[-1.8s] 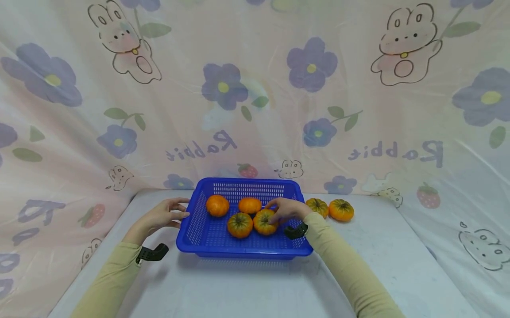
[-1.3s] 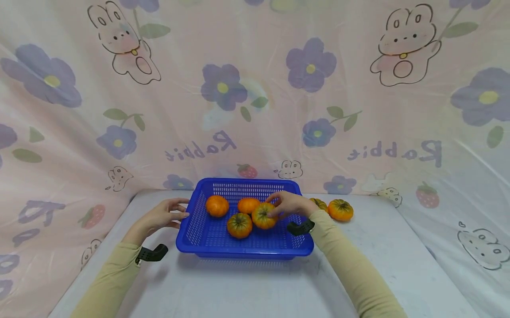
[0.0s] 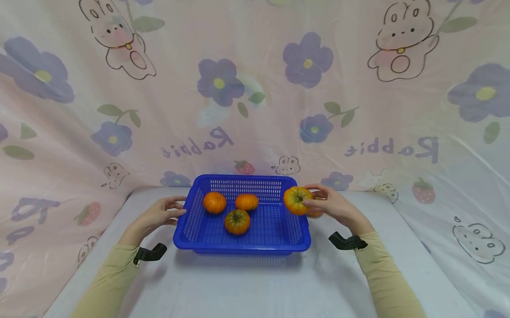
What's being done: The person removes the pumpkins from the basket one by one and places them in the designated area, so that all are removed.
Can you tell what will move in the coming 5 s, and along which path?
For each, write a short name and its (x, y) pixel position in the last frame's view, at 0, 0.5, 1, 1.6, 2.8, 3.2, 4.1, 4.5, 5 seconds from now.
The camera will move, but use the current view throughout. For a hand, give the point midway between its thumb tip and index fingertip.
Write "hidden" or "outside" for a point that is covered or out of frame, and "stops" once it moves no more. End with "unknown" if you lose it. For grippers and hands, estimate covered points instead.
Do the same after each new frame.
small orange pumpkin with green top: (297, 201) (334, 195) (357, 196) (364, 201) (365, 212) stops
right hand: (307, 196) (346, 192) (370, 194) (378, 201) (382, 213) (380, 213) (385, 214) (386, 207) (365, 189)

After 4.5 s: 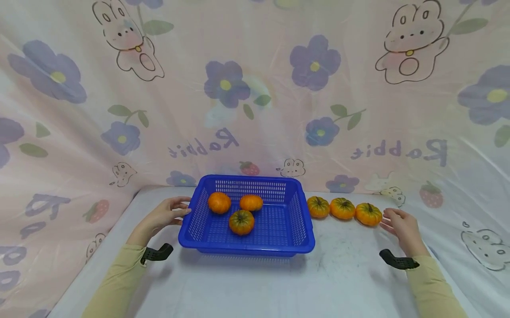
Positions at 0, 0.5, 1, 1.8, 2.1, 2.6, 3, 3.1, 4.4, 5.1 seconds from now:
small orange pumpkin with green top: (241, 223) (241, 223) (241, 223) (241, 223) (241, 223) (241, 223) (241, 223) (241, 223) (237, 224) (232, 228)
right hand: (392, 211) (370, 192) (329, 186) (280, 194) (268, 197) (258, 202) (255, 205) (255, 206) (248, 217) (241, 222)

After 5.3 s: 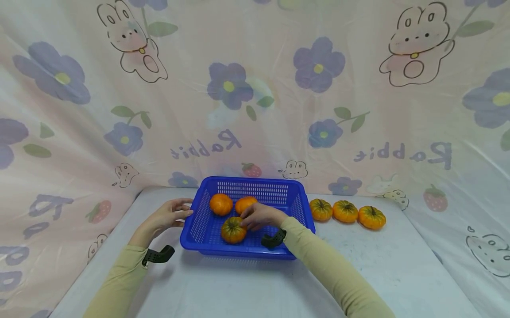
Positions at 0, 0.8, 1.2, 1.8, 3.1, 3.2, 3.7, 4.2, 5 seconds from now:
small orange pumpkin with green top: (233, 231) (234, 233) (235, 235) (242, 223) (303, 207) (309, 207) (329, 213) (330, 227) (330, 236)
right hand: (242, 224) (241, 228) (239, 231) (247, 217) (313, 203) (319, 203) (341, 210) (344, 223) (343, 233)

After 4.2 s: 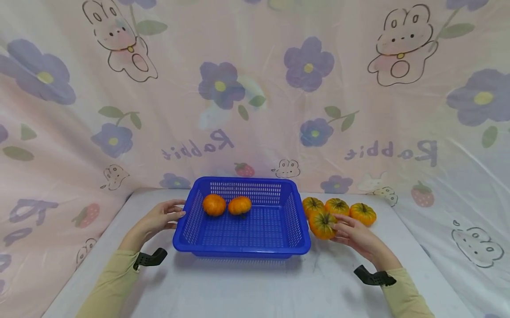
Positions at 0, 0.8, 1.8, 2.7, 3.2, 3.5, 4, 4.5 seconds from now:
right hand: (336, 221) (335, 230) (334, 230) (350, 219) (340, 206) (328, 200) (306, 193) (287, 192)

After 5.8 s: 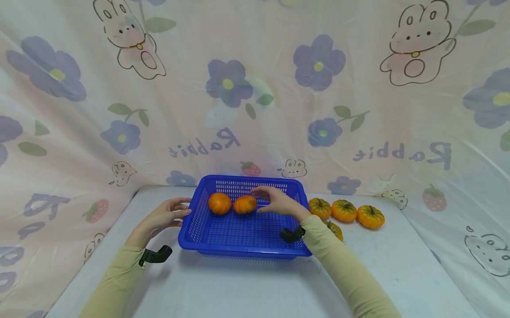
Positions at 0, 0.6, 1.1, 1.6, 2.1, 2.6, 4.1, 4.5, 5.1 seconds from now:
small yellow-orange pumpkin: (245, 205) (245, 205) (245, 204) (245, 204) (247, 204) (247, 203) (257, 194) (266, 194) (289, 195)
right hand: (255, 203) (249, 206) (247, 206) (247, 207) (249, 203) (249, 205) (264, 190) (275, 189) (301, 189)

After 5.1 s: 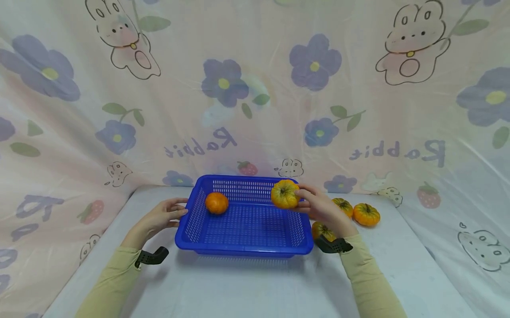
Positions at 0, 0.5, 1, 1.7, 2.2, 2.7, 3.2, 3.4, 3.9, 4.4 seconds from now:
small yellow-orange pumpkin: (285, 194) (308, 203) (332, 209) (357, 223) (355, 231) (351, 232) stops
right hand: (297, 188) (322, 197) (349, 205) (375, 221) (373, 228) (369, 229) (368, 228) (368, 229) (379, 216) (344, 200)

